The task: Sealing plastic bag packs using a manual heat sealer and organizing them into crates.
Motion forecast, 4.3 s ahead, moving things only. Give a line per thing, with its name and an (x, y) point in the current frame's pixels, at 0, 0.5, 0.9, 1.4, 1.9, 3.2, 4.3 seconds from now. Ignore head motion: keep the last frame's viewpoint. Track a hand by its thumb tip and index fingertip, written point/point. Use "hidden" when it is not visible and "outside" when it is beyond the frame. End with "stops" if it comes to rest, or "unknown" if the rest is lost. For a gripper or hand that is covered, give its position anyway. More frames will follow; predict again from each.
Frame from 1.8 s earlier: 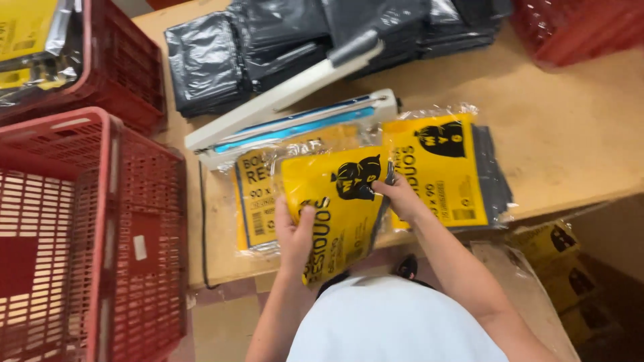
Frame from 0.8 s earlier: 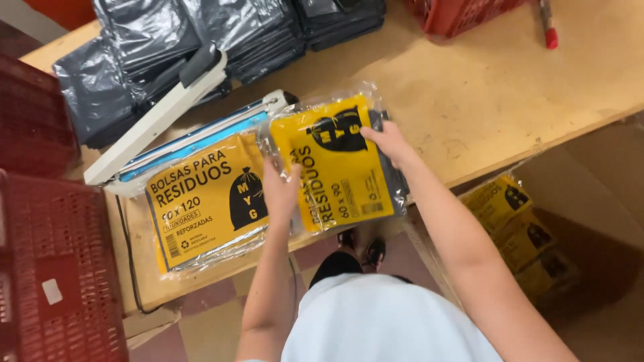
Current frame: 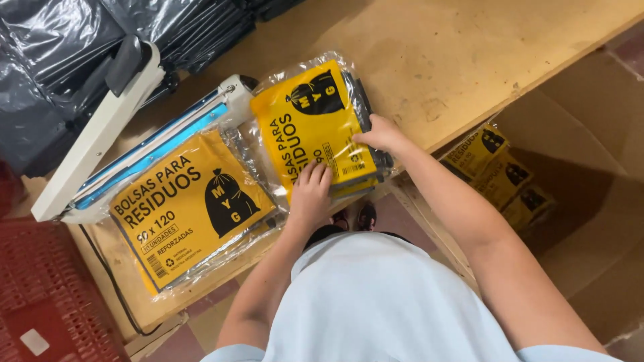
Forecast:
yellow 60x90 bag pack: (314, 129) (316, 131) (317, 125) (320, 124) (322, 119) (513, 182) (485, 190)
stack of yellow bag packs: (322, 141) (323, 142) (324, 137) (327, 135) (328, 130) (517, 177) (489, 194)
left hand: (324, 183)/(329, 170) (337, 198)/(332, 176) (329, 197)/(325, 168) (312, 201)/(298, 168) (328, 197)/(308, 169) (488, 194)/(479, 184) (366, 258)/(365, 247)
right hand: (347, 142)/(363, 129) (359, 157)/(373, 141) (353, 159)/(364, 147) (355, 146)/(375, 133) (359, 128)/(373, 112) (538, 222)/(536, 215) (437, 208)/(437, 208)

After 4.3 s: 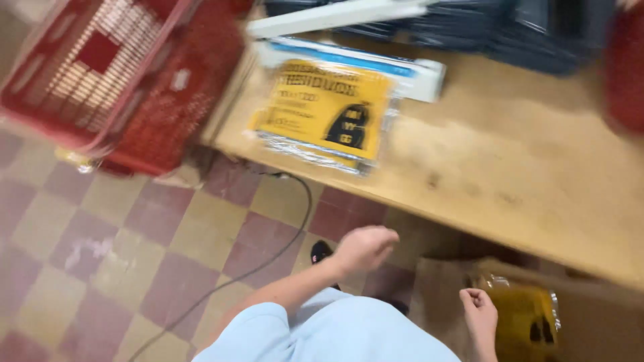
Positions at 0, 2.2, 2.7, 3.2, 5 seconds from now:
empty red plastic crate: (121, 75) outside outside outside (77, 52)
right hand: (463, 294)/(462, 294) (41, 281)/(40, 285) outside outside unknown

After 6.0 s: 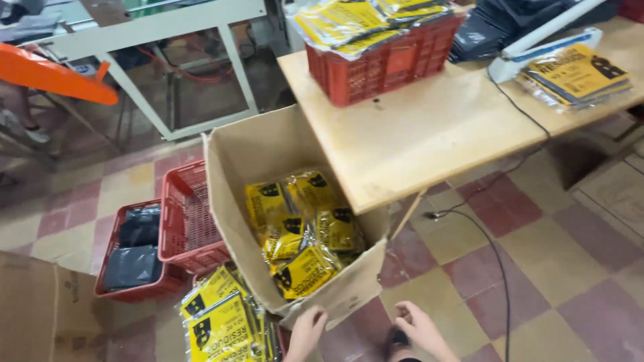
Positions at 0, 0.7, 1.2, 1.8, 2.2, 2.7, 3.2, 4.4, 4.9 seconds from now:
red crate full of yellow packs: (380, 48) (380, 48) (367, 41) (363, 47) (373, 49) (404, 74) (437, 93) (443, 87) (443, 87)
yellow 60x90 bag pack: (411, 6) (411, 6) (411, 6) (411, 6) (411, 6) (411, 6) (411, 6) (444, 52) (512, 74)
left hand: (327, 313)/(327, 315) (434, 116)/(428, 112) (422, 51)/(416, 33) (419, 41)/(405, 43) (426, 45)/(415, 48) (474, 79)/(458, 80) (517, 90)/(505, 94) (524, 29)/(521, 28) unknown

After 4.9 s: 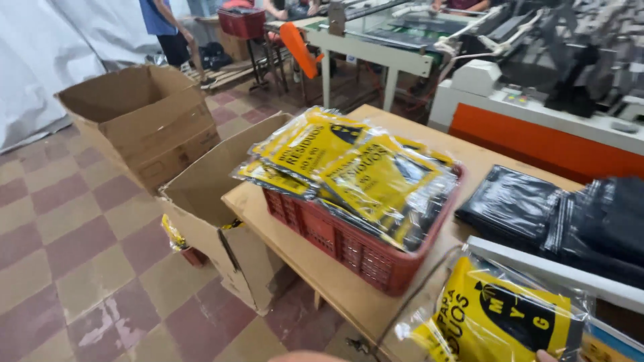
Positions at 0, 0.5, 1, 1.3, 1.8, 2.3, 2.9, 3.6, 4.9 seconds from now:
yellow 60x90 bag pack: (475, 279) outside outside outside outside outside outside outside outside
white manual heat sealer: (563, 282) (563, 282) (563, 282) (563, 282) (563, 282) (563, 282) (581, 323) (573, 323) (576, 321)

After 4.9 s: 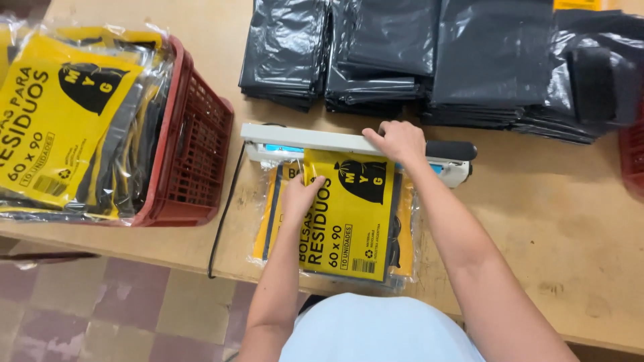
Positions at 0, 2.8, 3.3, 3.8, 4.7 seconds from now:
yellow 60x90 bag pack: (345, 214) (490, 266) stops
yellow 60x90 bag pack: (62, 123) (62, 123) (62, 123) (91, 115) (89, 113)
right hand: (363, 131)/(381, 143) (560, 118)/(625, 107) (422, 227)/(431, 217) (361, 227)/(367, 218) (329, 220)/(326, 213)

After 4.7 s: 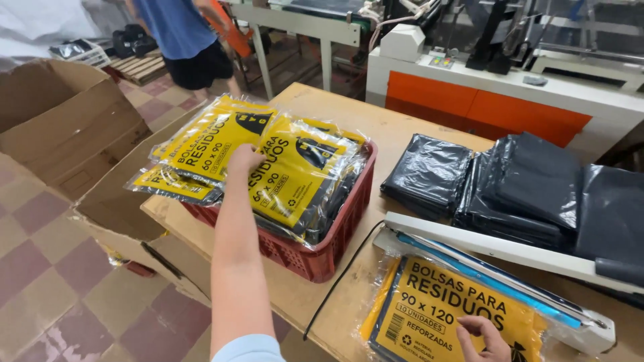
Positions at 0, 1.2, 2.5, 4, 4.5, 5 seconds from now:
yellow 60x90 bag pack: (290, 171) (471, 355) (465, 330) (468, 321) (470, 318) (475, 316)
white manual heat sealer: (503, 266) (503, 266) (503, 266) (482, 278) stops
left hand: (264, 159)/(261, 162) (417, 330)/(405, 319) (421, 258)/(419, 263) outside outside outside
right hand: (459, 327)/(456, 320) (514, 350)/(520, 343) (522, 292)/(527, 296) (494, 257)/(503, 272) stops

